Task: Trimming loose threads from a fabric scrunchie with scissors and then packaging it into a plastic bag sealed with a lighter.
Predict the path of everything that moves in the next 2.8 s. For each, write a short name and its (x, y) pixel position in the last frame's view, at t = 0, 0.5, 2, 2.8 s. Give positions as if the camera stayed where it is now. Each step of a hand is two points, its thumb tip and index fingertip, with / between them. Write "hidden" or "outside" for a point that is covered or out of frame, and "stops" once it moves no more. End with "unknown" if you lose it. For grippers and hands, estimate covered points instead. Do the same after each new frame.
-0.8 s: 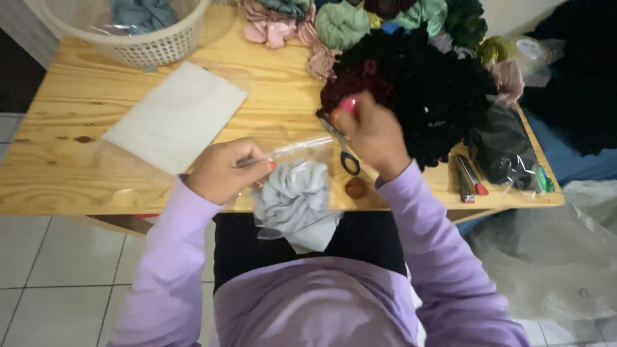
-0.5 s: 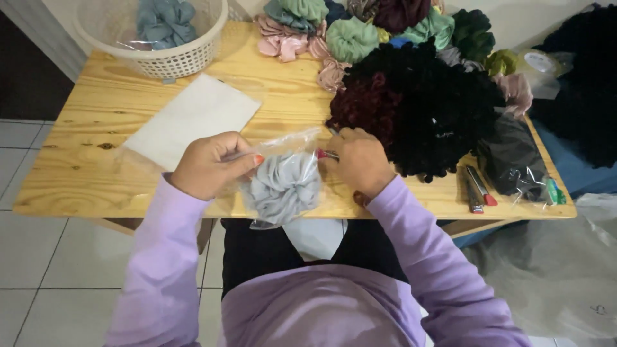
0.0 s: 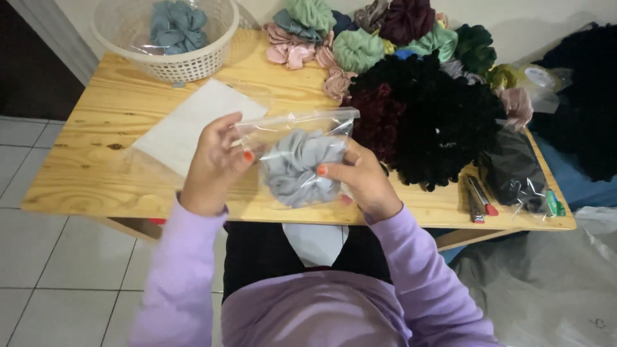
grey scrunchie in clear plastic bag: (301, 164) (292, 153) (270, 146) (91, 73)
left hand: (250, 153)/(237, 117) (310, 217)/(276, 157) (254, 169)/(243, 153) (77, 94)/(74, 107)
right hand: (315, 170)/(318, 147) (294, 202)/(311, 142) (302, 172)/(301, 149) (308, 148)/(300, 143)

